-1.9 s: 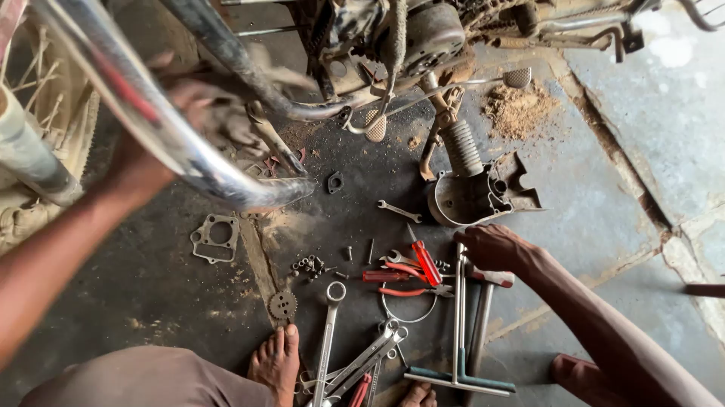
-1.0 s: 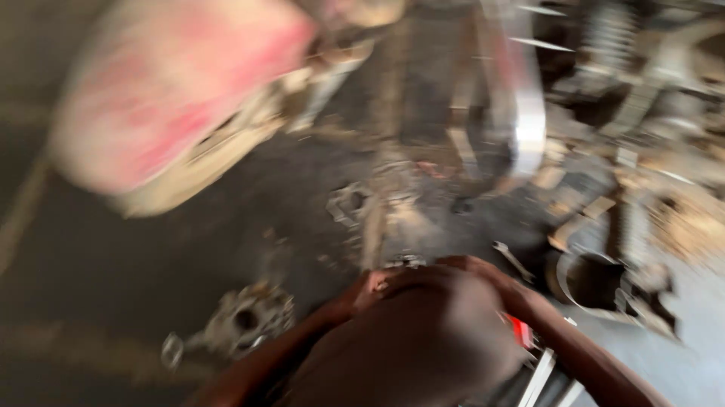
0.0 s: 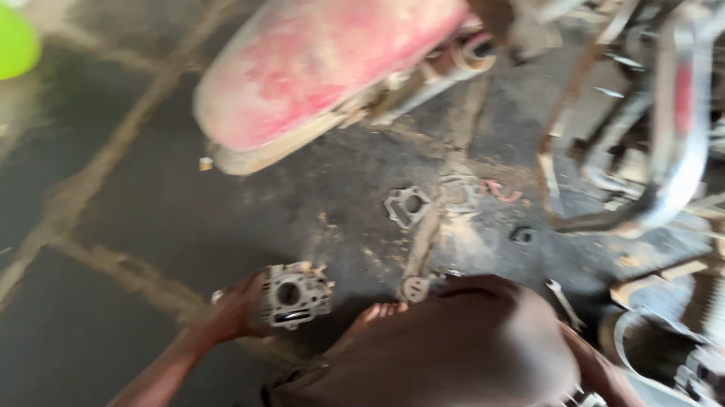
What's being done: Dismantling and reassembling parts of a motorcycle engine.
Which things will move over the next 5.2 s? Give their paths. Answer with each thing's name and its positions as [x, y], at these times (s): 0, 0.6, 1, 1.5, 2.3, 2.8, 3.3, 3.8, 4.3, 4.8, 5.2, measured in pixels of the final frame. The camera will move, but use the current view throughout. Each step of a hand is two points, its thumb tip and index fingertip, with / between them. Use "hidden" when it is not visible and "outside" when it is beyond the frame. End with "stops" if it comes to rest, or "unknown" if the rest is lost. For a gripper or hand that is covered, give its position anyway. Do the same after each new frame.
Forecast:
dirty beige cloth rag: hidden [472, 359] [543, 387] [551, 383] outside outside [506, 371] [507, 297] [508, 300] [508, 289] [523, 287]
finned metal cylinder head: [292, 295] [253, 298] [334, 281] [471, 251] [454, 245] [482, 256] [487, 253] [473, 242] [474, 241] [471, 240] [462, 237]
left hand: [271, 335]/[270, 268] [203, 303]/[213, 277] [276, 264]/[281, 238] [428, 207]/[428, 210] [378, 316]/[371, 309] [456, 253]/[461, 243] [441, 237]/[460, 242] [438, 250]/[444, 244] [434, 235]/[443, 226] [436, 247]/[432, 239] [426, 241]/[431, 233]
right hand: [455, 311]/[444, 290] [515, 376]/[506, 350] [587, 394]/[576, 359] [586, 397]/[576, 365] outside/[503, 385] [483, 398]/[475, 379] [516, 355]/[508, 327] [528, 279]/[531, 265] [518, 284]/[527, 268] [518, 276]/[526, 268] [516, 289]/[529, 269]

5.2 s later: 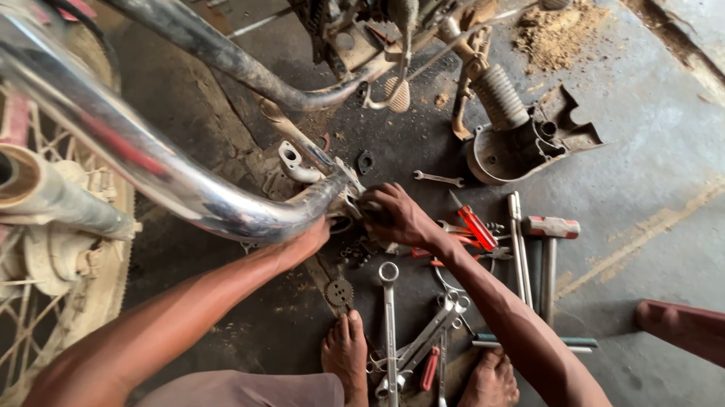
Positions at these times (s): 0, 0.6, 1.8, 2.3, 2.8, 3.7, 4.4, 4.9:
dirty beige cloth rag: [374, 219] [367, 211] [363, 193] [384, 144] [383, 169] [362, 191] [370, 189] [406, 221]
left hand: [319, 225]/[316, 214] [316, 225]/[309, 214] [310, 217]/[308, 200] [305, 217]/[298, 208] [326, 219]/[310, 199] [315, 218]/[303, 186] [325, 222]/[303, 190] [319, 217]/[299, 204]
right hand: [371, 226]/[362, 202] [371, 209]/[359, 194] [361, 190]/[353, 173] [385, 165]/[380, 146] [384, 180]/[379, 161] [349, 207]/[352, 176] [362, 182]/[365, 161] [379, 197]/[372, 196]

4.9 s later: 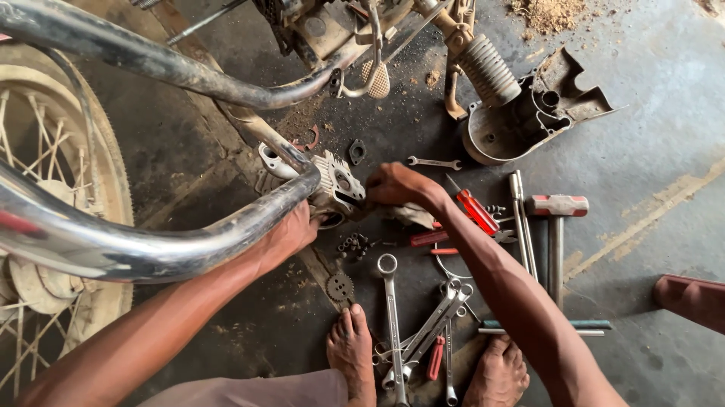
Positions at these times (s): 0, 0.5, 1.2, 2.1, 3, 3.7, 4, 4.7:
dirty beige cloth rag: [399, 211] [356, 187] [394, 203] [385, 213] [391, 224] [356, 228] [385, 225] [382, 226]
left hand: [311, 216]/[289, 205] [314, 219]/[292, 206] [319, 218]/[294, 200] [314, 215]/[298, 199] [312, 220]/[298, 204] [330, 228]/[314, 191] [328, 235]/[310, 198] [328, 232]/[299, 188]
right hand: [367, 190]/[362, 189] [342, 171]/[340, 162] [381, 171]/[379, 170] [372, 206]/[364, 196] [380, 225]/[373, 210] [354, 242]/[353, 228] [361, 244]/[357, 216] [352, 241]/[344, 221]

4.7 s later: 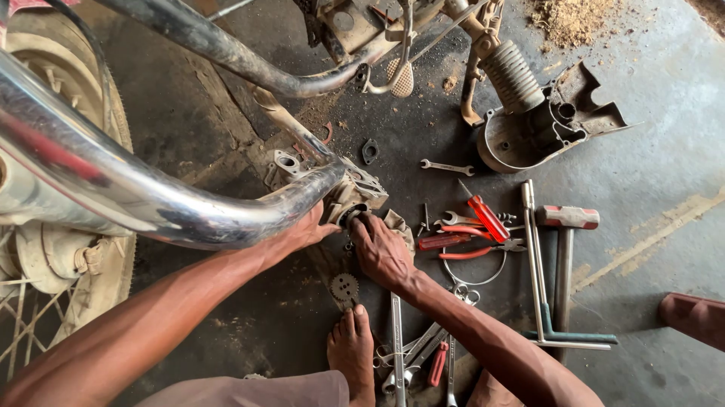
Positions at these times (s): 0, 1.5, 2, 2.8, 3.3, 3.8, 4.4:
dirty beige cloth rag: [391, 228] [355, 248] [355, 256] [340, 229] [342, 232] [344, 245] [345, 243]
left hand: [334, 230]/[309, 185] [335, 228]/[329, 177] [334, 231]/[329, 178] [296, 207]/[294, 198] [325, 228]/[306, 187] [332, 229]/[310, 180] [335, 227]/[314, 177]
right hand: [360, 242]/[353, 221] [356, 234]/[349, 216] [355, 243]/[353, 224] [359, 213]/[357, 208] [354, 224]/[352, 210] [355, 239]/[344, 219] [363, 235]/[350, 217]

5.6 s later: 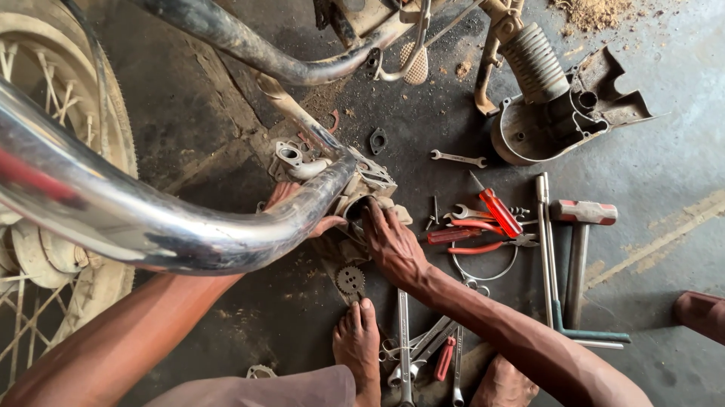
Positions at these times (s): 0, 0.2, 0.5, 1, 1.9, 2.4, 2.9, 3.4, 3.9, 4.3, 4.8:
dirty beige cloth rag: [368, 228] [360, 236] [356, 242] [357, 240] [354, 244] [349, 246] [348, 224] [358, 249] [370, 243] [369, 259] [364, 247]
left hand: [340, 225]/[321, 174] [345, 226]/[333, 166] [342, 224]/[331, 171] [347, 224]/[332, 176] [341, 223]/[309, 170] [334, 220]/[312, 177] [301, 197]/[312, 173] [340, 220]/[311, 168] stops
right hand: [377, 241]/[368, 207] [369, 240]/[368, 208] [362, 236]/[369, 207] [364, 224]/[369, 216] [357, 237]/[363, 217] [360, 211]/[365, 203] [369, 201]/[358, 201] [389, 217]/[372, 224] [388, 220]/[388, 215] [378, 263]/[385, 251] [355, 241]/[356, 211]

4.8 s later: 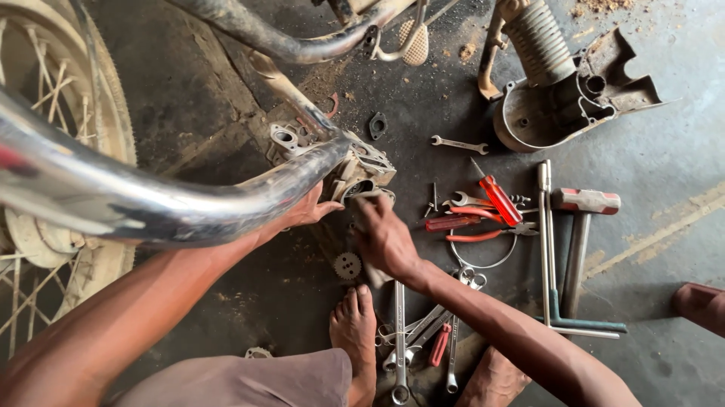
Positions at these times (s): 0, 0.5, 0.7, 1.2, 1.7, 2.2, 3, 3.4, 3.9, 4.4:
dirty beige cloth rag: [365, 235] [353, 241] [346, 237] [356, 221] [356, 235] [355, 217] [346, 237] [345, 233] [345, 225] [350, 216]
right hand: [355, 229]/[357, 198] [353, 215]/[354, 199] [352, 206]/[356, 191] [360, 193]/[367, 179] [357, 213]/[352, 199] [356, 205]/[368, 190] [363, 228]/[357, 187] [360, 220]/[364, 191] [364, 205]/[367, 186] [356, 230]/[347, 195]

